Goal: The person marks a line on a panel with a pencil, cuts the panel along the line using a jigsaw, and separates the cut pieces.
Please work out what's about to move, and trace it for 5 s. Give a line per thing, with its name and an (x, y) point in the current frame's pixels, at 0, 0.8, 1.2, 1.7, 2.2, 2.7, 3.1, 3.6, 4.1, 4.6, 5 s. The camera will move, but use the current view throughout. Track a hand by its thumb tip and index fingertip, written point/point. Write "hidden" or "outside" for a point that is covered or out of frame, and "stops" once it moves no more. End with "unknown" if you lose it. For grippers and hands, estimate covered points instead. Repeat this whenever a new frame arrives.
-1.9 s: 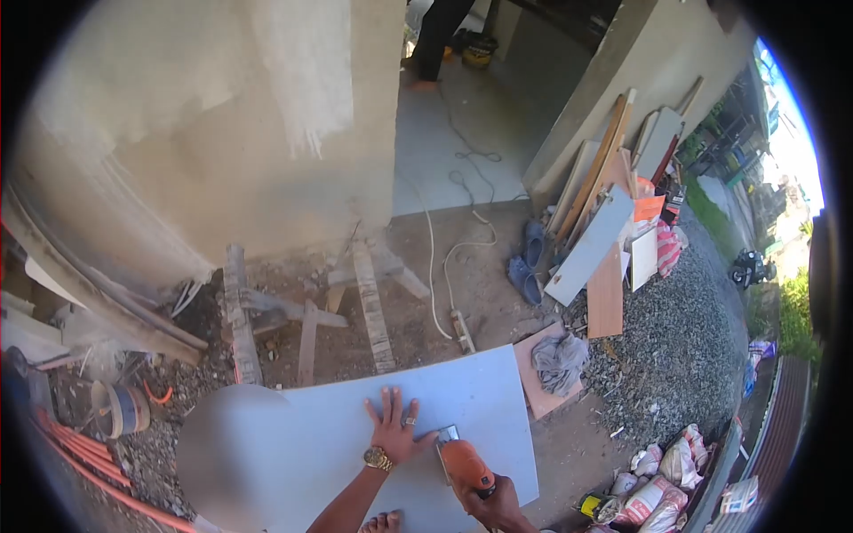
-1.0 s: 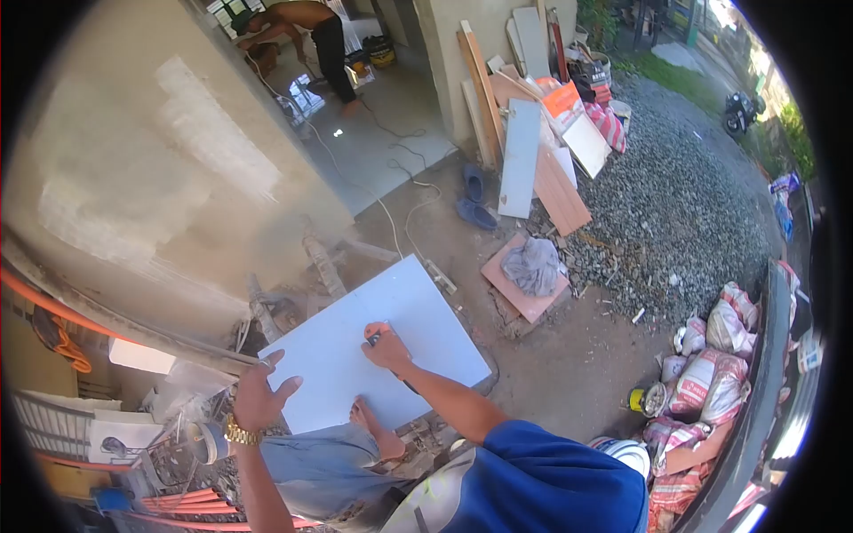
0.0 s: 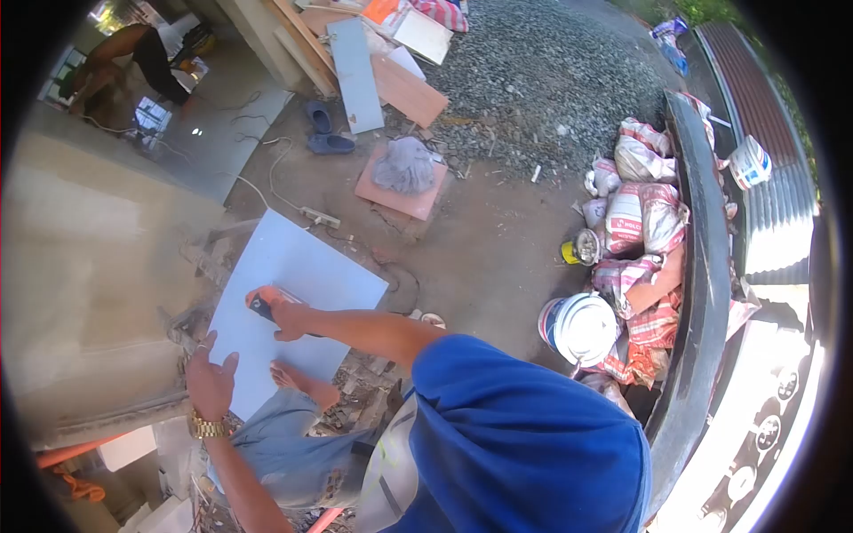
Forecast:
left hand: (230, 358)/(213, 335) (251, 335)/(245, 312) (260, 290)/(284, 294) (412, 247)/(440, 242) (386, 292)/(378, 287) (355, 323)/(343, 319) (217, 355)/(200, 331) (261, 343)/(249, 316) (267, 363)/(256, 337) (295, 349)/(287, 333) (304, 346)/(295, 331)
right hand: (276, 331)/(278, 301) (148, 298)/(149, 287) (233, 240)/(230, 232) (443, 293)/(437, 261) (415, 253)/(395, 261) (404, 301)/(410, 302) (392, 303)/(395, 306) (124, 179)/(123, 131) (430, 282)/(446, 279) (464, 309)/(470, 301) (378, 293)/(391, 295)

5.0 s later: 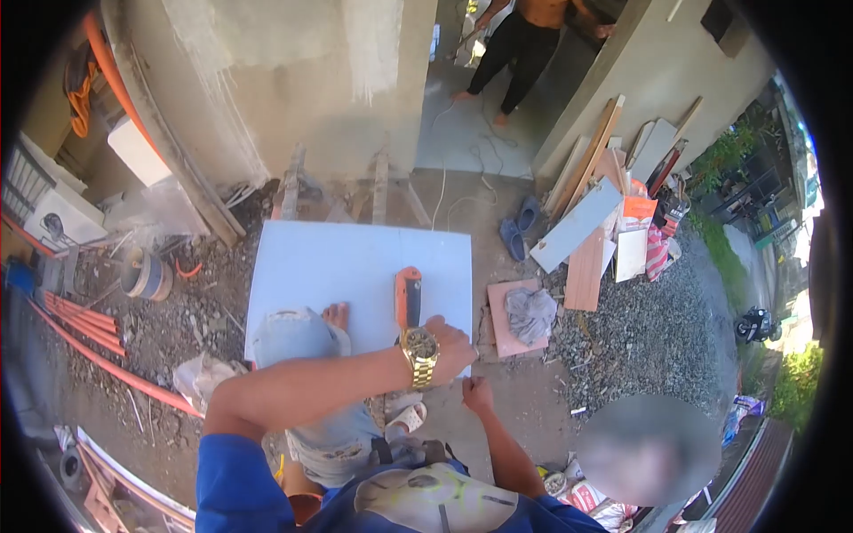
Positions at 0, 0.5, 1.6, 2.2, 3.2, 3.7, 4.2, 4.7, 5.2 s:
left hand: (446, 369)/(453, 354) (446, 401)/(442, 400) (444, 380)/(442, 380) (443, 391)/(442, 389) (436, 353)/(439, 336) (451, 357)/(462, 343) (455, 361)/(447, 359) (444, 358)/(454, 346) (451, 384)/(448, 380)
right hand: (465, 376)/(466, 385) (470, 406)/(483, 396) (460, 424)/(474, 415) (452, 360)/(459, 365) (404, 279)/(410, 296) (400, 279)/(418, 292) stops

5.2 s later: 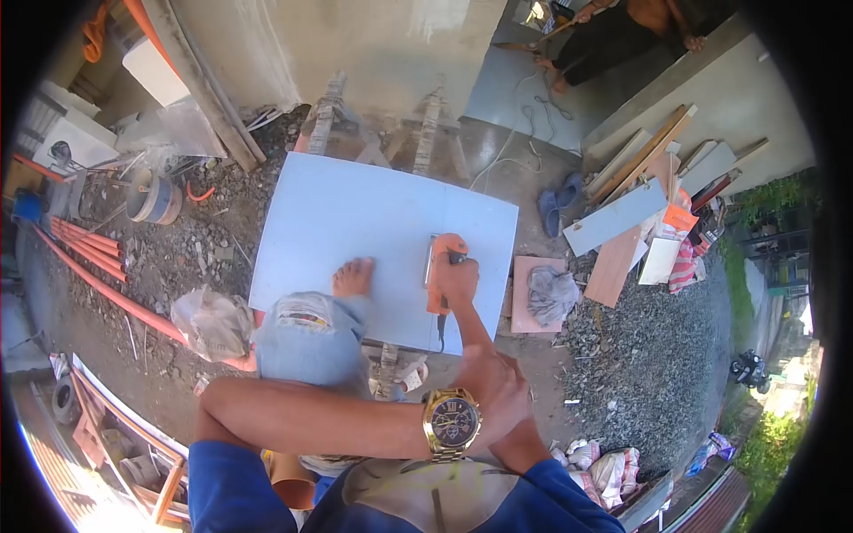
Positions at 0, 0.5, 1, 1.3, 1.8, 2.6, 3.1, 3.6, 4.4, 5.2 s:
orange jigsaw: (445, 268) (454, 263) (463, 261) (467, 263) (473, 263) (452, 243) (448, 246) (447, 254) (447, 260) (447, 261)
left hand: (493, 401)/(490, 395) (480, 393)/(491, 354) (471, 397)/(506, 359) (462, 384)/(495, 348) (435, 217)/(440, 179) (418, 250)/(411, 193) (420, 251)/(409, 196) (428, 235)/(420, 185) (433, 233)/(427, 174) (430, 235)/(429, 176)
right hand: (442, 248)/(456, 266) (441, 250)/(450, 263) (443, 252)/(454, 251) (444, 251)/(457, 245) (448, 254)/(460, 251) (440, 259)/(444, 276) (439, 263)/(444, 274) (440, 267)/(444, 273) (439, 272)/(446, 275) (439, 275)/(446, 278)

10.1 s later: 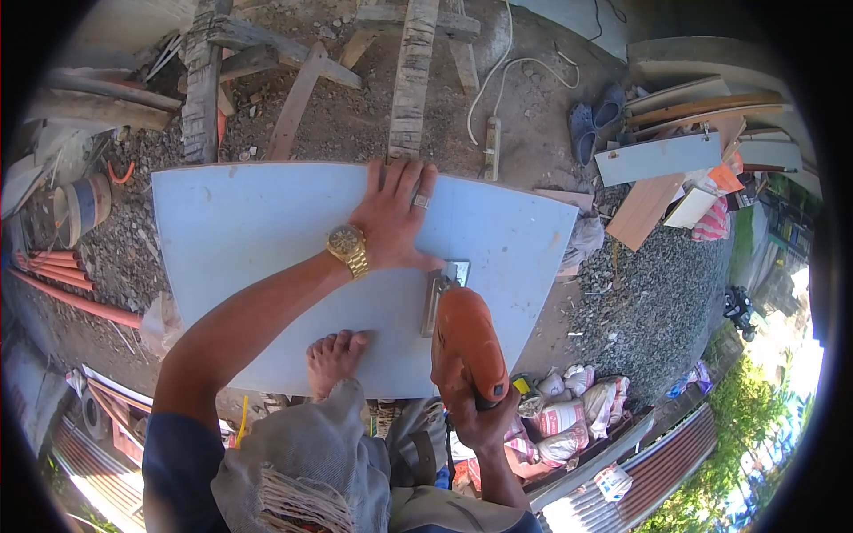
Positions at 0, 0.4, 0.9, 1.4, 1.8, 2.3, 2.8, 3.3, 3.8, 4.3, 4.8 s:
orange jigsaw: (468, 337) (468, 335) (468, 332) (469, 329) (470, 327) (470, 325) (471, 321) (472, 318) (472, 315) (473, 312) (474, 309)
left hand: (434, 261)/(424, 167) (436, 259)/(420, 170) (438, 255)/(413, 178) (438, 254)/(406, 193) (438, 248)/(418, 177) (435, 248)/(419, 177) (439, 243)/(423, 173) (440, 240)/(423, 176) (441, 236)/(423, 171) stops
right hand: (458, 380)/(466, 369) (459, 378)/(467, 374) (459, 375)/(465, 371) (460, 373)/(465, 371) (462, 369)/(466, 367) (463, 368)/(469, 365) (466, 365)/(468, 362) (466, 360)/(471, 358) (468, 357)/(473, 359) (470, 355)/(471, 357) (472, 350)/(472, 351)

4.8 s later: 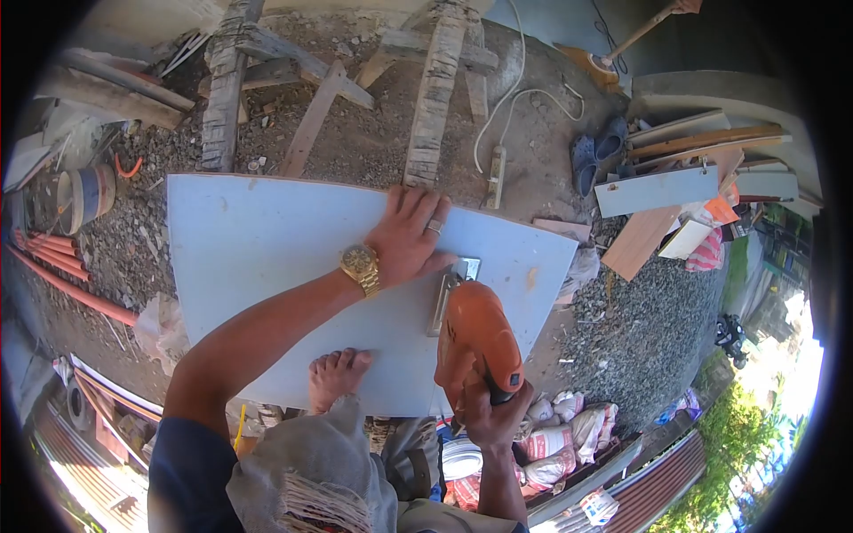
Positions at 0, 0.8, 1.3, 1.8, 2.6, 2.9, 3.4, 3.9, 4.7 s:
orange jigsaw: (478, 334) (479, 330) (480, 328) (481, 325) (481, 320) (481, 319) (482, 315) (482, 313) (484, 308)
left hand: (450, 258)/(438, 201) (451, 252)/(439, 201) (451, 248)/(441, 201) (452, 246)/(441, 203) (452, 241)/(444, 204) (453, 242)/(443, 203) (455, 238)/(442, 203) (455, 234)/(443, 203) (455, 229)/(445, 203)
right hand: (474, 373)/(474, 374) (479, 367)/(476, 374) (479, 365)/(476, 372) (479, 362)/(477, 367) (482, 357)/(477, 364) (483, 356)/(479, 364) (485, 351)/(478, 356) (486, 346)/(478, 364) (488, 341)/(483, 347)

